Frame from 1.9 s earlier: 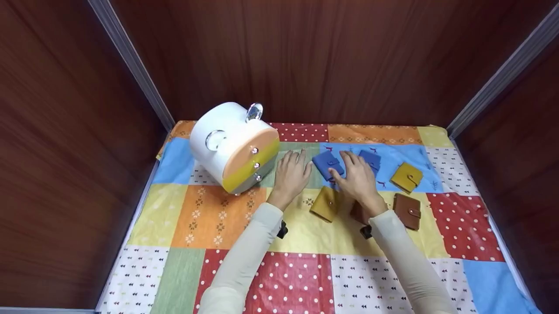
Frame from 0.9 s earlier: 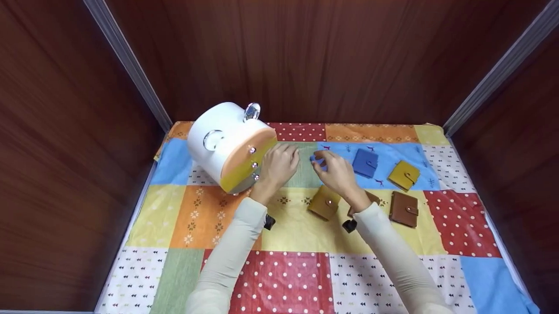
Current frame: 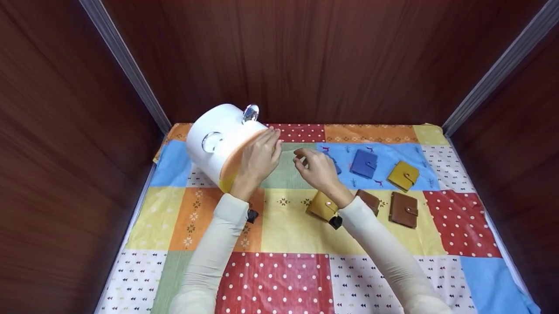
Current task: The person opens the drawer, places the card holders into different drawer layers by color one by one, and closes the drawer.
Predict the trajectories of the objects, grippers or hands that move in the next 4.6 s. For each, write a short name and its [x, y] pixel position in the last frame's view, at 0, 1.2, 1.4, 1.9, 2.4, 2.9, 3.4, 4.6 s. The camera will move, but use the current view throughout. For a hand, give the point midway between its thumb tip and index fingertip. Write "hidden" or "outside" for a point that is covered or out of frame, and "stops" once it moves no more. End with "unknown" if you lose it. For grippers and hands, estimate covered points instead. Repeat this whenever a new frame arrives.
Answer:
orange drawer with silver knob: [238, 154] [238, 154] [238, 154] [238, 154] [257, 141] [257, 141] [256, 141] [260, 150]
left hand: [285, 133] [262, 134] [259, 136] [256, 140] unknown
right hand: [299, 154] [267, 152] [264, 150] [258, 151] [256, 151] [256, 150] [256, 151] [264, 158]

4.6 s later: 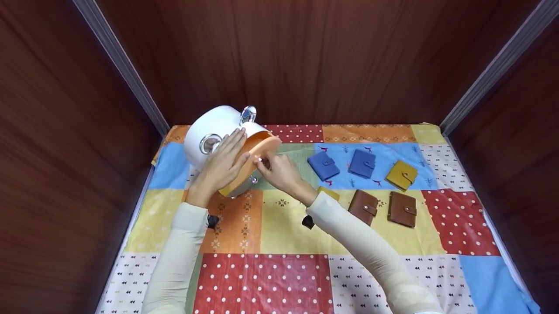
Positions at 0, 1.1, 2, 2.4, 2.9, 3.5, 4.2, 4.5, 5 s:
orange drawer with silver knob: [255, 154] [260, 161] [263, 164] stops
right hand: [262, 159] [275, 168] [280, 175] [281, 177] [282, 178] [282, 179] [286, 176] [293, 172] [304, 166]

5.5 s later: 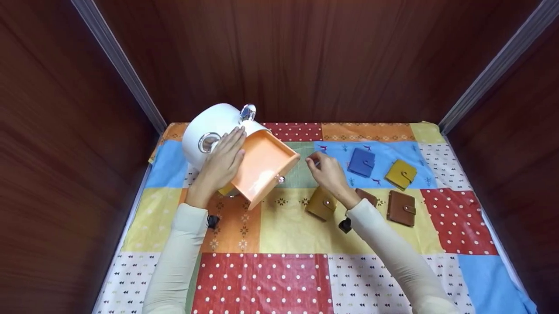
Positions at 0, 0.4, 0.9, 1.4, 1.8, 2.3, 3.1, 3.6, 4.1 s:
right hand: [311, 157] [317, 153] [324, 150] [330, 149] [334, 152] [337, 158] [336, 164] stops

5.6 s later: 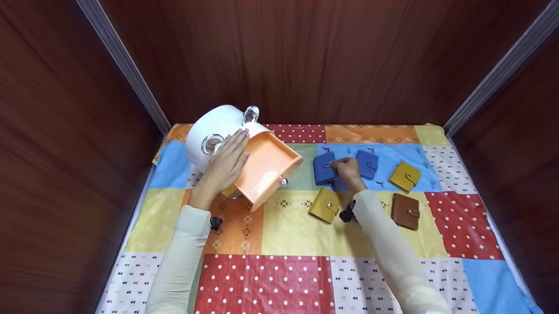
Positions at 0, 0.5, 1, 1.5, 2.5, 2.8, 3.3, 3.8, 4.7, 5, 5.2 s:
blue card holder: [325, 167] [325, 163] [324, 159] [324, 154] [320, 149] [319, 148] [318, 146] [315, 144] [306, 142] [303, 143] [301, 142]
right hand: [336, 161] [335, 157] [335, 152] [336, 147] [332, 140] [331, 139] [331, 136] [328, 135] [321, 132] [318, 133] [315, 132]

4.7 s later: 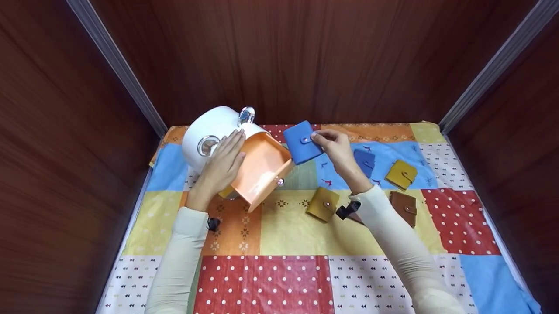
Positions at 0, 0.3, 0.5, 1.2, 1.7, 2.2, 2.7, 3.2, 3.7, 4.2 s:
blue card holder: [302, 142] [299, 142] [297, 142] [285, 146] [279, 147] [272, 149] [265, 152] [261, 155] [258, 160] [255, 172]
right hand: [317, 132] [313, 132] [311, 132] [299, 135] [293, 136] [285, 139] [278, 141] [273, 145] [267, 150] [268, 152]

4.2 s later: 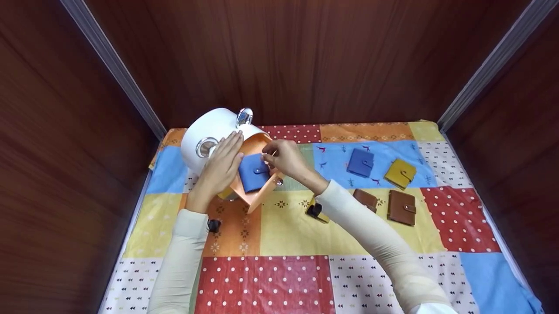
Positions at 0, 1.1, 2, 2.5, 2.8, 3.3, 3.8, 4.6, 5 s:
right hand: [267, 153] [288, 142] [323, 138] [337, 139] [343, 139] [358, 143] [365, 149] [372, 157] [372, 165]

